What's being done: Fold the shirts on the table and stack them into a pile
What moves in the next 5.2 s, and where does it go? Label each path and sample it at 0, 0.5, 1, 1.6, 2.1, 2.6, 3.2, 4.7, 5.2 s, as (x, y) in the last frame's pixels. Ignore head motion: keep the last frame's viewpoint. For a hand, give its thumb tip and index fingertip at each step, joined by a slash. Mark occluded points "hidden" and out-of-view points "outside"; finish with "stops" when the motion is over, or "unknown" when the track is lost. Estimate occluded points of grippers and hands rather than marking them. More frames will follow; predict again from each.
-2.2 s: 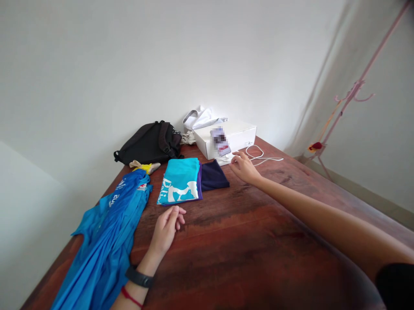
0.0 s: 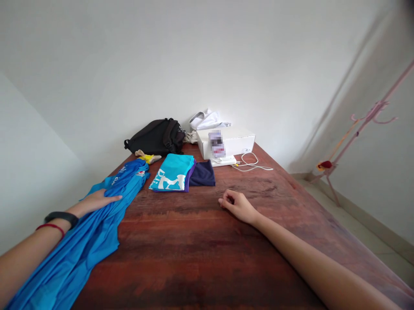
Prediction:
blue Yantai Marathon T-shirt: hidden (69, 244) (125, 257) (227, 280) (222, 279) (219, 291) (217, 290) (213, 257) (212, 258)
right hand: (220, 200)/(227, 205) (221, 199)/(224, 205) (225, 194)/(208, 208) (231, 185)/(228, 185) (232, 184)/(224, 188) (231, 196)/(221, 200) (222, 203)/(218, 204) (261, 170)/(253, 169) (238, 184)/(250, 167)

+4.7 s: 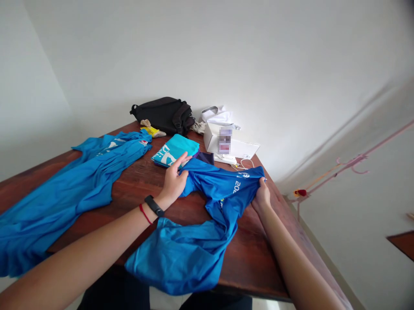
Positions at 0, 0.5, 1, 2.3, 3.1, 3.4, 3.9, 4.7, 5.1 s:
blue Yantai Marathon T-shirt: (207, 232) (206, 232) (206, 233) (203, 235) (203, 241) (204, 243) (208, 239) stops
left hand: (188, 170)/(189, 152) (204, 192)/(212, 179) (207, 198)/(213, 202) (205, 196)/(207, 196) (212, 223)/(216, 224) (213, 226)/(217, 228) (217, 215)/(222, 214) (208, 211)/(218, 202) (212, 205)/(218, 208)
right hand: (259, 175)/(251, 173) (235, 182)/(249, 170) (223, 190)/(220, 186) (224, 189)/(220, 187) (214, 195)/(207, 190) (211, 202)/(205, 205) (217, 193)/(211, 198) (234, 215)/(238, 211) (235, 226)/(228, 208)

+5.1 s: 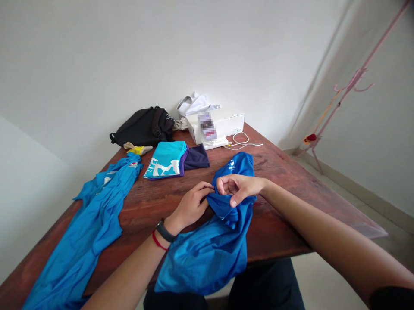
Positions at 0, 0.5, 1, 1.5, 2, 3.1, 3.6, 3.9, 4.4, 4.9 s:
blue Yantai Marathon T-shirt: (217, 231) (216, 233) (213, 240) (212, 241) (211, 239) (223, 230) (232, 222) (231, 222) (227, 213) (235, 211)
left hand: (211, 196)/(219, 196) (207, 194)/(210, 197) (215, 209)/(222, 202) (224, 224)/(226, 219) (209, 195)/(209, 190) (183, 172)/(188, 175) (210, 195)/(205, 181) (203, 191)/(204, 186) (178, 167)/(173, 167) (196, 184)/(190, 173)
right hand: (233, 209)/(225, 194) (215, 196)/(217, 190) (217, 180)/(220, 191) (210, 187)/(215, 189) (222, 192)/(223, 194) (234, 168)/(227, 165) (250, 141)/(243, 145) unknown

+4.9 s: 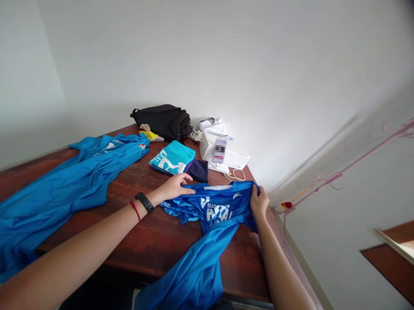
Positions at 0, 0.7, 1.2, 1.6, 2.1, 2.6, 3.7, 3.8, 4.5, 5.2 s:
blue Yantai Marathon T-shirt: (213, 234) (215, 307) outside (197, 265) (196, 268) (197, 271) (195, 266) (195, 265) (198, 269) (197, 270)
left hand: (195, 192)/(192, 181) (143, 193)/(134, 187) (76, 194)/(72, 189) (173, 182)/(167, 181) (188, 218)/(192, 199) (185, 218)/(192, 199) (185, 217)/(192, 199) (185, 217)/(192, 199) (186, 218)/(191, 200) (177, 186)/(179, 188)
right hand: (254, 185)/(251, 188) (389, 254)/(367, 235) outside/(390, 254) (245, 205)/(246, 213) (245, 226)/(255, 226) (271, 256)/(274, 256) (234, 203)/(233, 202) (221, 201)/(221, 196) (210, 203)/(212, 193) (242, 193)/(236, 196)

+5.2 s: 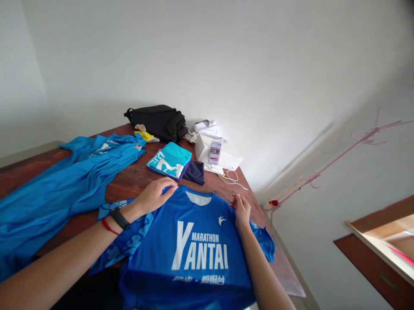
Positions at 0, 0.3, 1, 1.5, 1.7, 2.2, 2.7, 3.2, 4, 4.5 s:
left hand: (177, 187)/(178, 189) (177, 193)/(178, 196) (174, 196)/(175, 198) stops
right hand: (236, 193)/(231, 196) (230, 194)/(226, 198) stops

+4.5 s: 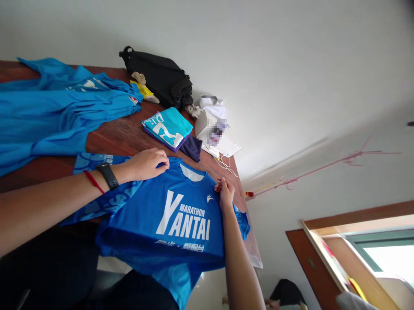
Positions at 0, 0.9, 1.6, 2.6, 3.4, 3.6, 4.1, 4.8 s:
left hand: (167, 166)/(167, 169) (170, 165)/(169, 168) (170, 166)/(170, 169) (140, 193)/(158, 166) (48, 207)/(84, 200) (53, 197)/(82, 191) (84, 195)/(97, 189) (157, 227)/(159, 227)

